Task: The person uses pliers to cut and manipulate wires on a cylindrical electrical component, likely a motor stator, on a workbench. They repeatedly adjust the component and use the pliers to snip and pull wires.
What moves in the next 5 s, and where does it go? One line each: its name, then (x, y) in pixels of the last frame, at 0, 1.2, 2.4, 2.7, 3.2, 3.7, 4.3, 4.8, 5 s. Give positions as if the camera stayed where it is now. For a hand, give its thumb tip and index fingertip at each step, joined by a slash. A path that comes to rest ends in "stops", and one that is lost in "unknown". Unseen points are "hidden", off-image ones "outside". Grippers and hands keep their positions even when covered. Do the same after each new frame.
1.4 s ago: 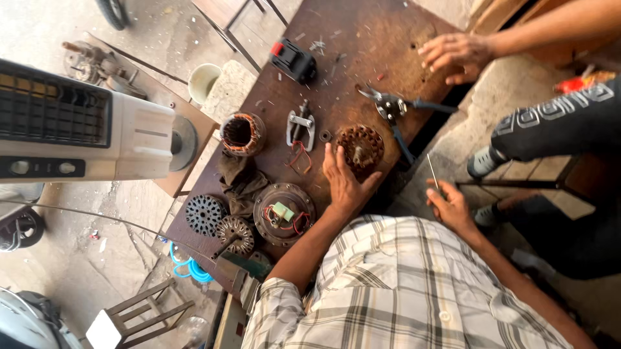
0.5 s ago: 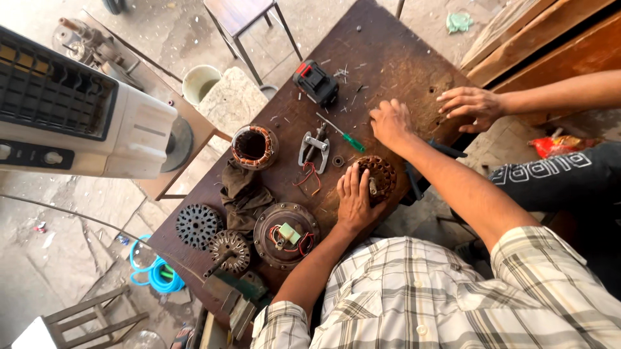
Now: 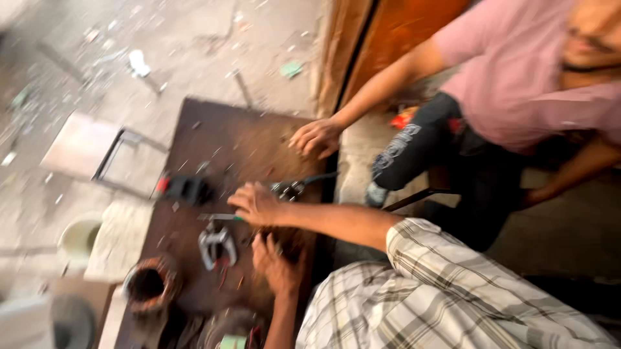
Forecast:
round copper-wound stator with shaft: (284, 246) (283, 241) (281, 208) (281, 212) (284, 218) stops
dark-handled cutting pliers: (292, 190) (292, 190) (335, 253) (331, 248) (325, 254) (324, 249) (329, 252) (323, 246) (325, 253)
left hand: (303, 252)/(266, 235) (286, 239)/(266, 226) (283, 208)/(280, 187) (283, 212)/(281, 189) (283, 218)/(285, 193) stops
right hand: (236, 217)/(230, 202) (320, 240)/(317, 188) (368, 279)/(349, 267) (363, 274)/(348, 265) (361, 274)/(346, 265) (358, 272)/(349, 271) (361, 277)/(357, 277) (355, 272)/(352, 270) (352, 271)/(346, 268)

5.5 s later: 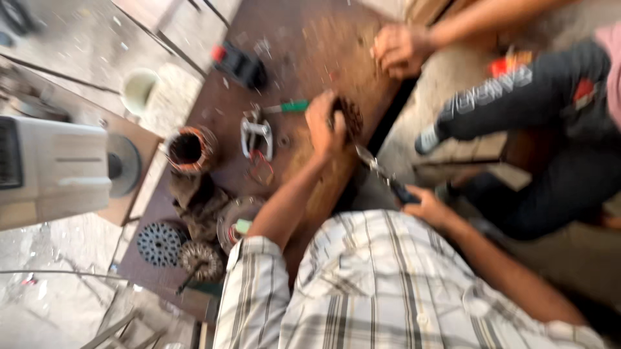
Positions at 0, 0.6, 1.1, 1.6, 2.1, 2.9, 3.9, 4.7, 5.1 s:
round copper-wound stator with shaft: (343, 119) (348, 125) (350, 128) (346, 126) (343, 125) (353, 128) stops
left hand: (340, 121)/(337, 99) (345, 121)/(350, 100) (348, 123)/(353, 101) (347, 126)/(351, 104) (343, 126)/(347, 104) (351, 126)/(355, 105) (344, 120)/(345, 100) stops
right hand: (404, 216)/(397, 205) (402, 213)/(396, 212) (399, 213)/(391, 207) (390, 208)/(390, 206) (397, 213)/(392, 214) (399, 207)/(395, 200) (402, 212)/(398, 213) (388, 207)/(395, 207) (396, 217)/(397, 217)

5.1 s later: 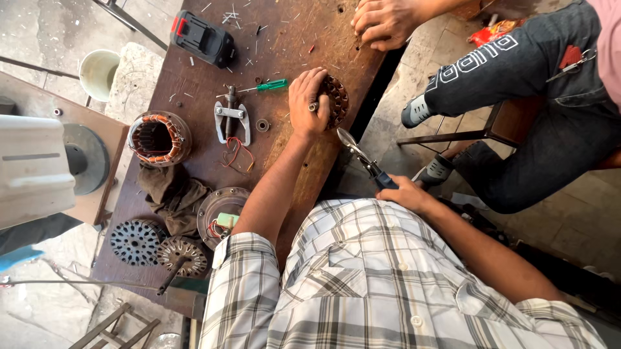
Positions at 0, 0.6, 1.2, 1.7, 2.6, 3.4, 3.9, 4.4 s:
dark-handled cutting pliers: (366, 162) (364, 156) (369, 159) (366, 157) (365, 160) (361, 161) (366, 160) (353, 153)
left hand: (322, 97)/(322, 71) (326, 98)/(325, 71) (319, 93)/(315, 68) (320, 96)/(317, 71) (322, 98)/(321, 73) (322, 98)/(320, 71) (322, 98)/(321, 72) (332, 92)/(335, 66)
right hand: (379, 194)/(379, 193) (372, 184)/(370, 180) (384, 193)/(378, 193) (384, 192)/(372, 186) (376, 189)/(368, 185) (379, 193)/(372, 191) (382, 195)/(375, 196) (368, 187)/(365, 180)

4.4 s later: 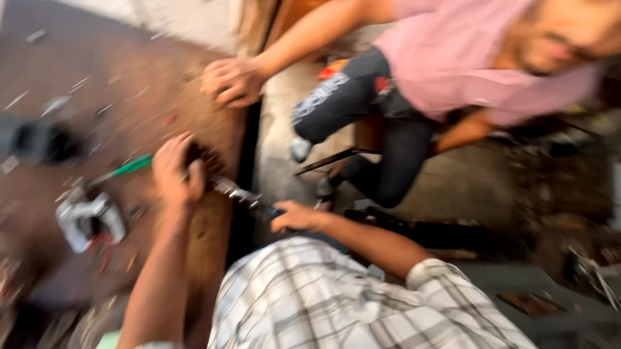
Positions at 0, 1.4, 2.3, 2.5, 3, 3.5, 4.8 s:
dark-handled cutting pliers: (252, 201) (265, 204) stops
left hand: (203, 158)/(197, 134) (191, 164)/(180, 142) (194, 165)/(181, 143) stops
right hand: (277, 227)/(273, 221) (289, 233)/(285, 236) (290, 223)/(281, 210) (290, 226)/(282, 225) (290, 221)/(283, 222) (281, 222)/(289, 218) (285, 225)/(278, 222)

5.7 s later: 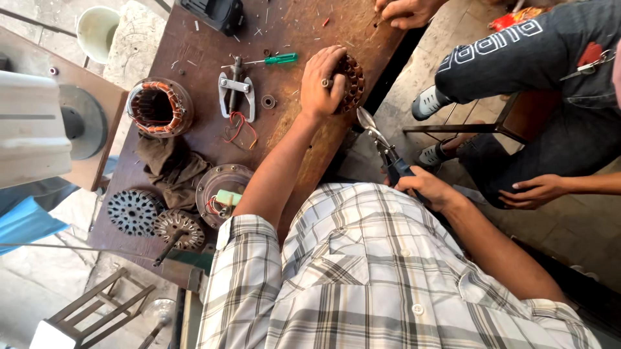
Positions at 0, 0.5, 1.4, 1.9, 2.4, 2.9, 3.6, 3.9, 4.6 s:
dark-handled cutting pliers: (385, 148) (376, 144) (374, 141) (377, 148) (374, 140) (376, 149) (380, 142) (379, 149) (378, 141)
left hand: (340, 78)/(342, 51) (338, 79)/(342, 50) (342, 80)/(345, 51) (338, 80)/(339, 51) (339, 83)/(343, 53) (330, 76)/(321, 49) (338, 78)/(335, 49) stops
right hand: (398, 187)/(385, 183) (388, 182)/(377, 178) (386, 177)/(382, 175) (390, 184)/(376, 175) (389, 174)/(380, 167) (387, 183)/(386, 167) (392, 178)/(379, 173) (391, 176)/(377, 169) (383, 175)/(384, 168)

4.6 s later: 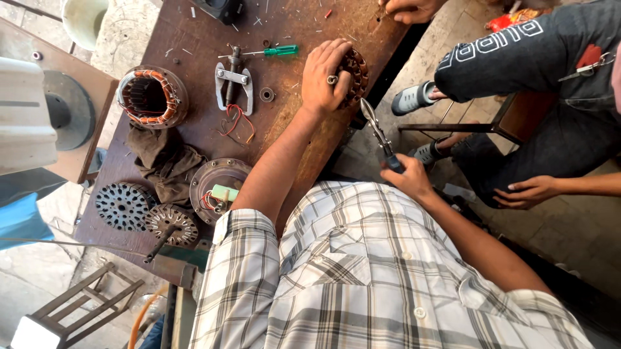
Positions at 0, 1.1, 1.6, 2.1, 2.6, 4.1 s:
round copper-wound stator with shaft: (345, 76) (346, 79) (353, 61) (378, 64) (346, 75) (368, 65)
dark-handled cutting pliers: (380, 137) (373, 134) (396, 128) (407, 130) (378, 133) (396, 121)
left hand: (345, 71)/(345, 41) (342, 78)/(339, 44) (352, 57)/(347, 25) (378, 65)/(380, 33) (348, 71)/(355, 42) (364, 67)/(365, 36)
right hand: (385, 172)/(386, 165) (377, 172)/(379, 162) (410, 171)/(396, 164) (416, 172)/(413, 166) (381, 168)/(388, 160) (400, 161)/(408, 151)

